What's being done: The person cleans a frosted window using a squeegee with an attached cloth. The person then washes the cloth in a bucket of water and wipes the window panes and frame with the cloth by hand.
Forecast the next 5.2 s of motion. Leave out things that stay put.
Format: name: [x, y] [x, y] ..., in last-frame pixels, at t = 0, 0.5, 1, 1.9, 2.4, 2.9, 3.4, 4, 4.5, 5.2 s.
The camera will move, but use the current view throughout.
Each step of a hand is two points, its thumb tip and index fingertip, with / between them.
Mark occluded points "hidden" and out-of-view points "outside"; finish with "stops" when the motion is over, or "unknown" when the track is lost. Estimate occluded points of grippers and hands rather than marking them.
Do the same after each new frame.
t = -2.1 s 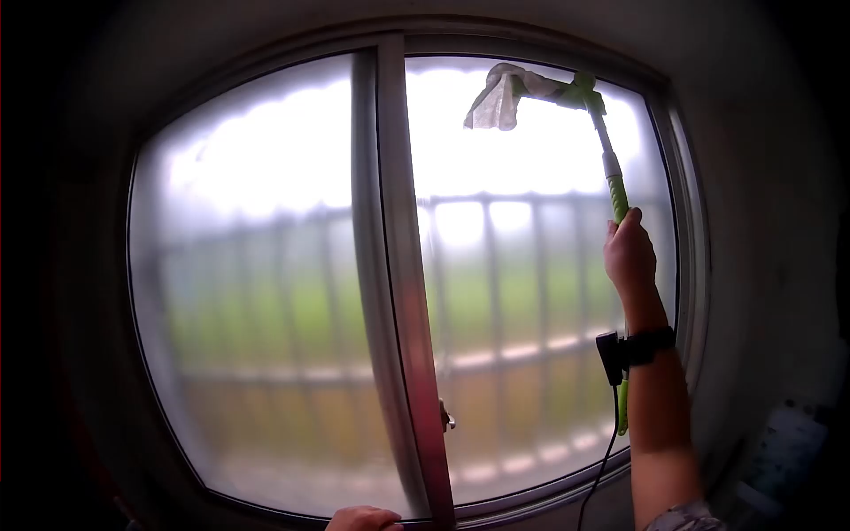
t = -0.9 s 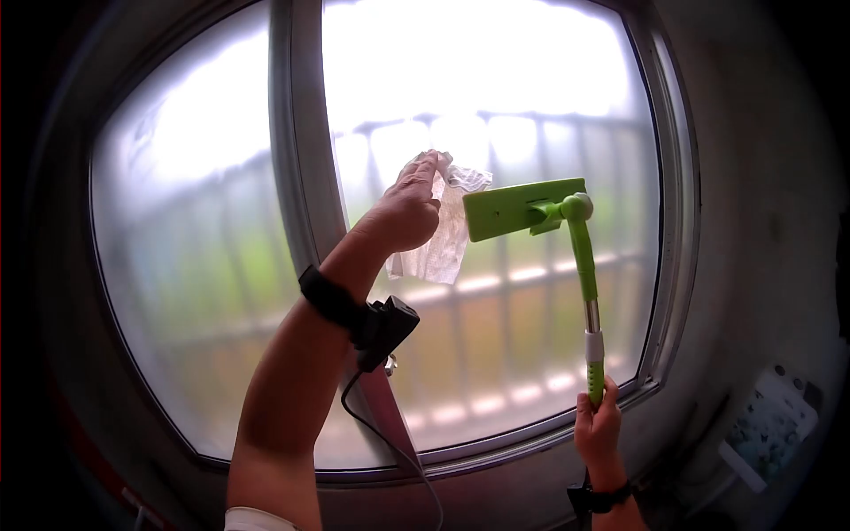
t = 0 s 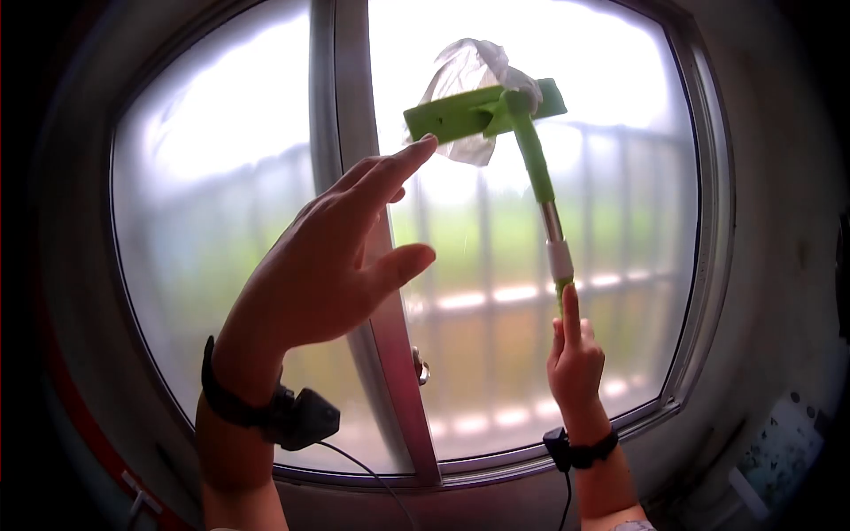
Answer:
green long-handled squeegee: [538, 173] [565, 114] [528, 472] [492, 482] [491, 459] [531, 499] [612, 372] [622, 447] [676, 363] [507, 484]
white cloth: [471, 80] [492, 31] [518, 420] [483, 430] [477, 401] [515, 455] [588, 304] [614, 402] [643, 293] [448, 428]
left hand: [447, 253]/[427, 147] [291, 502]/[285, 450] [334, 513]/[341, 489] [332, 517]/[338, 500] [356, 516]/[362, 498] [326, 523]/[330, 509] [361, 510]/[367, 494] [383, 515]/[386, 502] [384, 511]/[384, 496] [287, 510]/[288, 471]
right hand: [556, 321]/[569, 286] [590, 263]/[604, 214] outside/[541, 523] outside/[502, 529] [499, 525]/[504, 513] outside [567, 468]/[592, 450] [593, 519]/[610, 502] [612, 474]/[640, 454] outside/[515, 519]

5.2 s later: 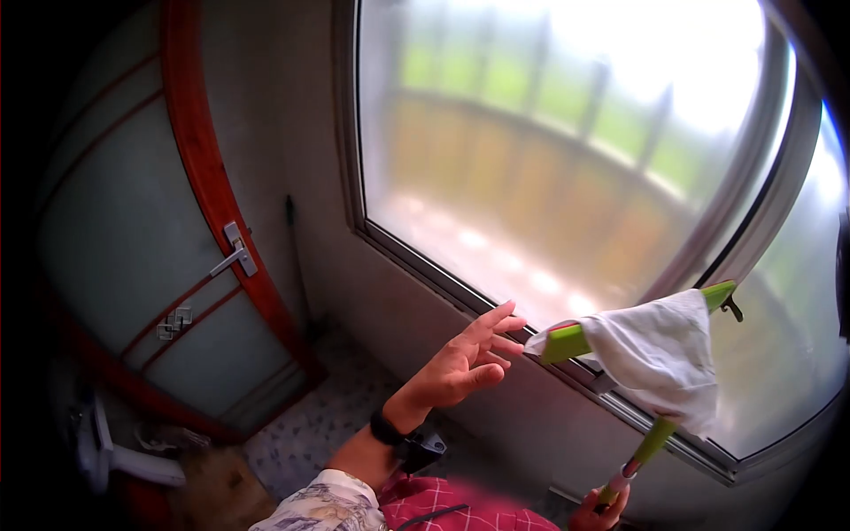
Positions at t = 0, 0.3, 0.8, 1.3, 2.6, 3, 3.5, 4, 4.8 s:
green long-handled squeegee: [652, 443] [563, 398] [487, 344] [391, 257] [401, 267] [396, 242] [417, 62] [389, 300] [414, 224]
white cloth: [653, 353] [532, 318] [477, 281] [430, 211] [426, 214] [418, 192] [394, 38] [410, 262] [415, 176]
left hand: [505, 367]/[512, 305] [456, 337]/[457, 285] [359, 276]/[383, 255] [347, 184]/[353, 191] [362, 260]/[372, 251] [364, 260]/[365, 269] [385, 97]/[385, 114] [370, 315]/[369, 320] [379, 242]/[381, 248]
right hand: [593, 489]/[627, 480] [557, 464]/[576, 448] [475, 425]/[480, 414] [361, 334]/[369, 337] [355, 301]/[366, 305] [337, 291]/[358, 283] [366, 159]/[377, 156] [343, 327]/[365, 327] [360, 265]/[379, 259]

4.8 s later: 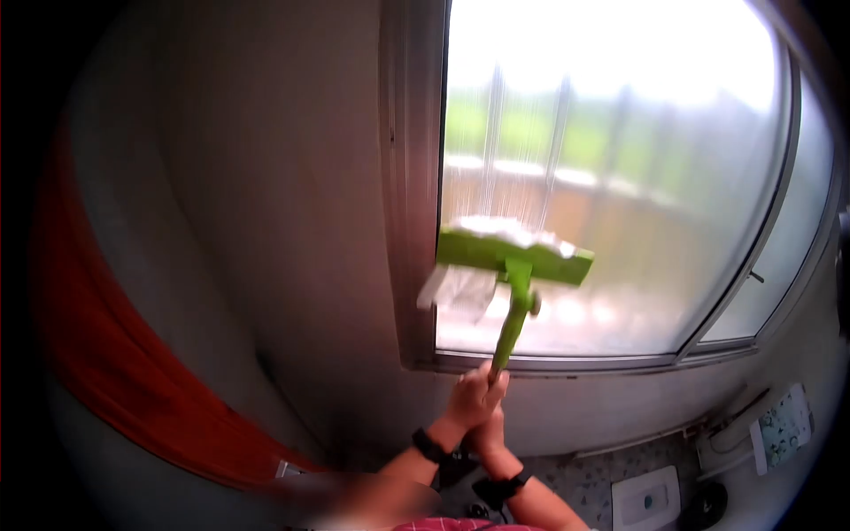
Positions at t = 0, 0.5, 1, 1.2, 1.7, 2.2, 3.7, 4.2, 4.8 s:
green long-handled squeegee: [510, 332] [554, 197] [600, 82] [608, 67] [604, 78] [593, 128] outside [610, 174] [597, 37]
white cloth: [471, 276] [501, 139] [523, 9] [529, 6] [543, 33] [539, 41] hidden [542, 90] outside
frosted sliding window pane: [604, 173] [604, 173] [604, 173] [604, 173] [604, 173] [604, 173] [631, 112] [629, 244] [629, 244]
left hand: [504, 373]/[497, 376] [555, 267]/[541, 289] [624, 143]/[603, 181] [641, 127]/[618, 167] [638, 110]/[590, 95] [579, 211]/[559, 190] [660, 105]/[638, 80] [570, 337]/[554, 316] [587, 186]/[566, 160]
right hand: [465, 401]/[480, 383] [495, 319]/[523, 291] [543, 283]/[543, 269] [559, 352]/[516, 349] [559, 325]/[539, 327] [545, 311]/[541, 314] [605, 203]/[590, 222] [509, 388]/[521, 363] [531, 283]/[528, 292]

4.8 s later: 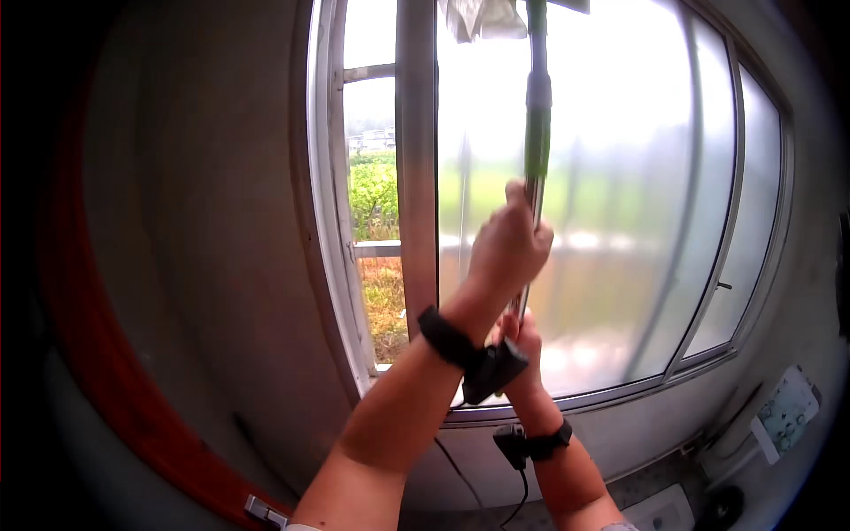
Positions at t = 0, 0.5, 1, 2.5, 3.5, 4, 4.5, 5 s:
green long-handled squeegee: [538, 90] [511, 414] [552, 263] [606, 389] [719, 226] [752, 107] [724, 274] [760, 134]
white cloth: [483, 19] [477, 351] [494, 218] [573, 325] [676, 150] [707, 32] [692, 215] [716, 61]
left hand: [540, 215]/[520, 197] [523, 499]/[506, 489] [537, 407]/[522, 395] [590, 478]/[580, 470] unknown
right hand: [504, 311]/[502, 321] [497, 521]/[501, 520] [507, 448]/[511, 450] [555, 511]/[562, 505] unknown

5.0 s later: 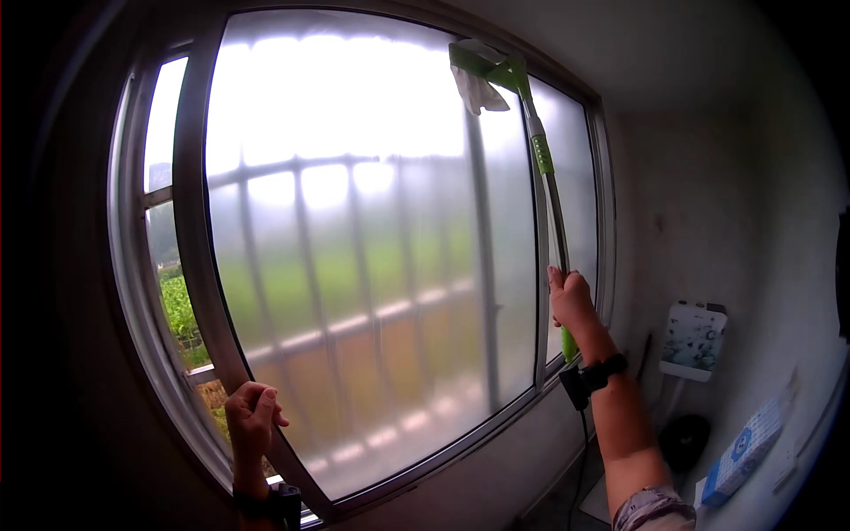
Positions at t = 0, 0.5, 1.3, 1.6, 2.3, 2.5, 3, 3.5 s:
green long-handled squeegee: [537, 133] [525, 387] [396, 217] [409, 308] [477, 354] [483, 236] [457, 274] [458, 112]
white cloth: [477, 82] [464, 352] [323, 165] [332, 271] [410, 314] [410, 199] [391, 231] [385, 60]
left hand: [269, 385]/[274, 393] [271, 384]/[275, 393] [235, 437]/[243, 445] [228, 455]/[236, 464] [252, 510]/[259, 517] [267, 511]/[273, 517] [258, 520]/[267, 528] [322, 516]/[328, 522]
right hand: [550, 269]/[556, 290] [545, 509]/[551, 512] [448, 411]/[465, 412] [473, 462]/[489, 464] [487, 502]/[499, 505] [490, 431]/[501, 436] [480, 446]/[493, 447] [483, 310]/[497, 321]

